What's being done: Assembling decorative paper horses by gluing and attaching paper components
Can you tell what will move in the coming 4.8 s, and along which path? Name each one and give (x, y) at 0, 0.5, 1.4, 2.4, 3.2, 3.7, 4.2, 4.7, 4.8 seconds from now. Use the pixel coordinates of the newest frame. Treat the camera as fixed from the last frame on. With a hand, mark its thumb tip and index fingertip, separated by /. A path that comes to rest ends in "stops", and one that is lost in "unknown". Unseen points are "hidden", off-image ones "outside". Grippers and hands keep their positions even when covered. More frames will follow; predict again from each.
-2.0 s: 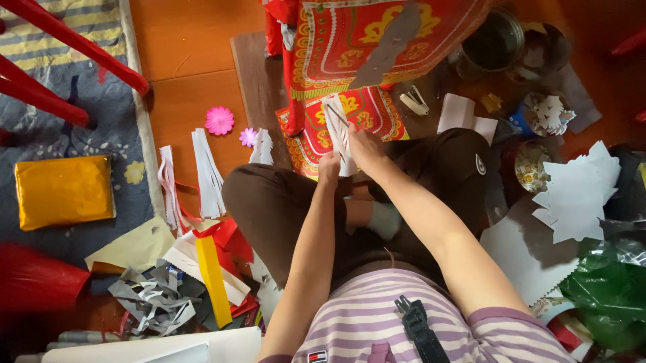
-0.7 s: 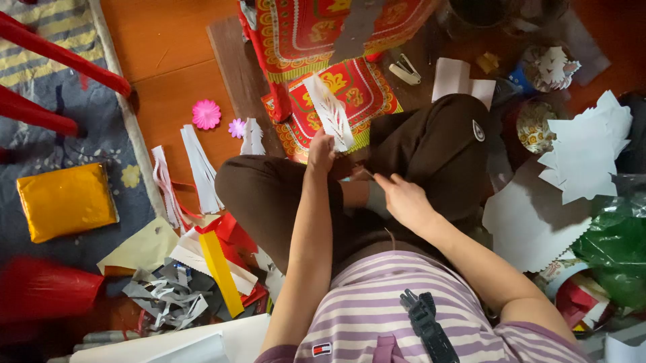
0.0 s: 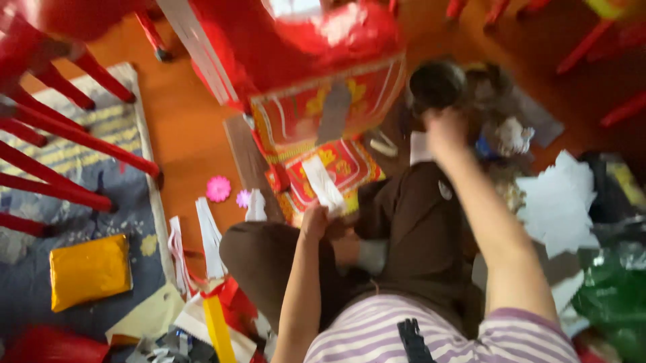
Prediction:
yellow fringed paper mane with white backing: (323, 184) (307, 161) outside outside outside outside outside outside outside
left hand: (325, 208)/(327, 203) (306, 219)/(291, 195) (13, 67)/outside outside outside outside outside stops
right hand: (421, 122)/(431, 122) (312, 203)/(311, 202) outside outside outside outside outside outside (236, 3)/outside

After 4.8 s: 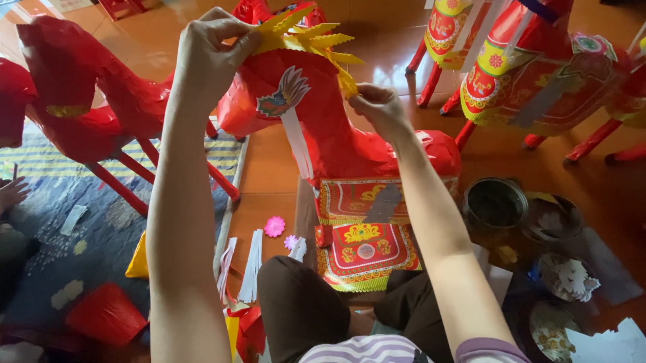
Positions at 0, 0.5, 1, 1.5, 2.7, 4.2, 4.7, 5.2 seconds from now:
red paper horse: (368, 163) (368, 163) (368, 163) (368, 163) (368, 163) (407, 145) (359, 130) (346, 154)
yellow fringed paper mane with white backing: (308, 40) (308, 43) (309, 43) (309, 42) (317, 53) hidden hidden (400, 57)
left hand: (259, 32)/(263, 31) (260, 33)/(264, 32) (259, 32)/(263, 31) (260, 33)/(264, 29) (250, 39)/(254, 24) (343, 251)/(342, 245) (305, 225)/(305, 219) (319, 227)/(298, 208)
right hand: (351, 100)/(348, 90) (347, 106)/(340, 103) (347, 114)/(337, 101) (337, 77)/(351, 40) (394, 213)/(388, 209) (318, 164)/(337, 155) (316, 179)/(324, 163) (377, 191)/(388, 174)

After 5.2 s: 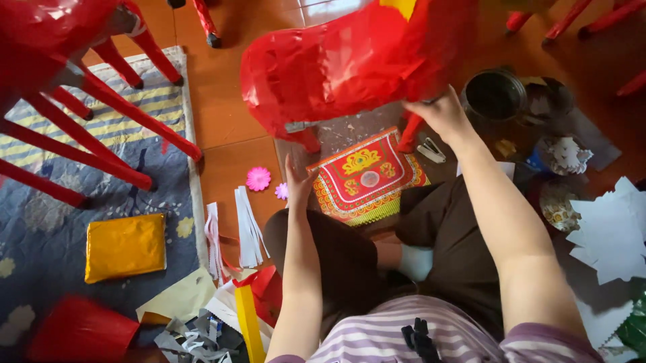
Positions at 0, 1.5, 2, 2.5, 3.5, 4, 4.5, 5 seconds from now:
red paper horse: (348, 69) (336, 85) (355, 73) (354, 80) (356, 79) (360, 76) stops
thin glue brush: hidden hidden (538, 92) outside (450, 106) (315, 151) (454, 107) (300, 147)
left hand: (317, 169)/(286, 154) (321, 176)/(311, 173) (339, 170)/(325, 162) (331, 177)/(318, 162) stops
right hand: (398, 106)/(405, 84) (505, 118)/(503, 118) (536, 127)/(528, 122) (560, 76)/(551, 58) (459, 151)/(453, 146) (346, 176)/(340, 177) (441, 154)/(435, 149) (339, 169)/(334, 167)

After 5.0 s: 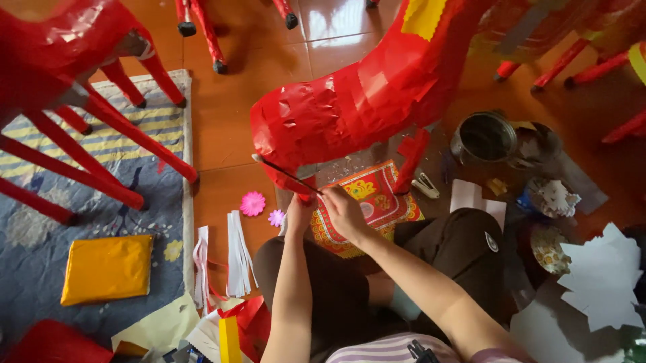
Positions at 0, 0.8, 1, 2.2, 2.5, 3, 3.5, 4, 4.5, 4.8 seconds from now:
red paper horse: (348, 109) (348, 116) (346, 117) (348, 122) stops
thin glue brush: (288, 174) (427, 138) (476, 112) (371, 198) (386, 238) (369, 200) (371, 197) (371, 202) (486, 175) (496, 147)
white paper strip tassel: (239, 254) (239, 254) (239, 254) (239, 254) (239, 254) (239, 254) (239, 254) (235, 234) (247, 260) (237, 260)
left hand: (319, 201)/(308, 191) (322, 202)/(309, 199) (324, 201)/(312, 202) (341, 243)/(337, 225) (343, 241)/(339, 228) (342, 235)/(339, 228) (281, 218)/(279, 216) (228, 226)/(223, 223) (234, 215)/(232, 220) (232, 233)/(227, 231)
right hand: (325, 198)/(320, 196) (438, 166)/(439, 163) (485, 152)/(487, 150) (395, 216)/(384, 208) (414, 247)/(401, 243) (394, 225)/(383, 213) (394, 218)/(385, 206) (397, 220)/(392, 212) (490, 208)/(489, 197) (496, 177)/(498, 171)

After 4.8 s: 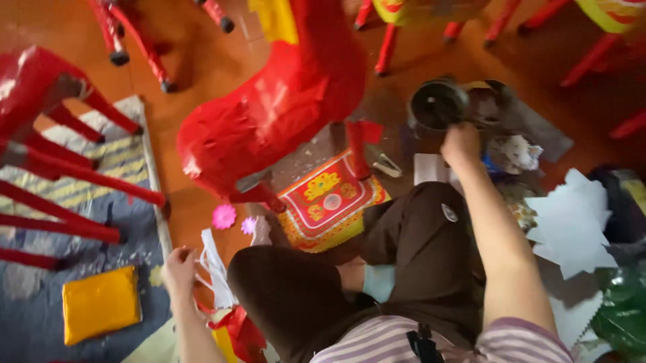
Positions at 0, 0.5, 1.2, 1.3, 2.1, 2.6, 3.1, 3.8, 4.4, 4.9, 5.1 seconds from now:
white paper strip tassel: (207, 274) (321, 245) (349, 44) (341, 30) (339, 15) (343, 9) (338, 11) (340, 29) stops
left hand: (197, 250)/(192, 249) (325, 210)/(326, 200) outside outside outside outside outside outside outside (244, 227)/(230, 218) (236, 300)/(232, 295)
right hand: (446, 143)/(447, 136) (333, 221)/(328, 203) outside outside outside outside (343, 56)/(353, 14) (385, 94)/(383, 68) (383, 196)/(374, 195) (400, 269)/(382, 258) (420, 256)/(406, 243)

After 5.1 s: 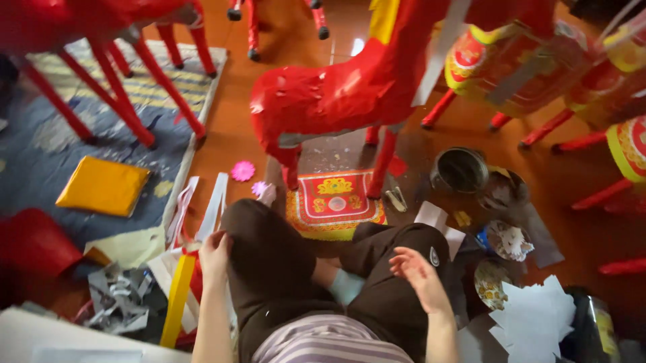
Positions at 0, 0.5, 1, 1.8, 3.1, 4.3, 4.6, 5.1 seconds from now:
small patterned paper cutout: hidden hidden hidden (438, 255) (524, 243) (335, 228) (339, 228) (444, 153)
left hand: (228, 234)/(227, 229) (242, 243)/(245, 236) (315, 240)/(319, 235) (323, 247)/(327, 242) (323, 238)/(327, 234) (337, 226)/(332, 224) (338, 230)/(335, 229) (363, 259)/(353, 273)
right hand: (403, 265)/(396, 252) (393, 281)/(389, 269) (404, 281)/(404, 267) (435, 257)/(435, 254) (518, 249)/(530, 246) (347, 227)/(345, 230) (345, 225)/(347, 222) (450, 156)/(449, 157)

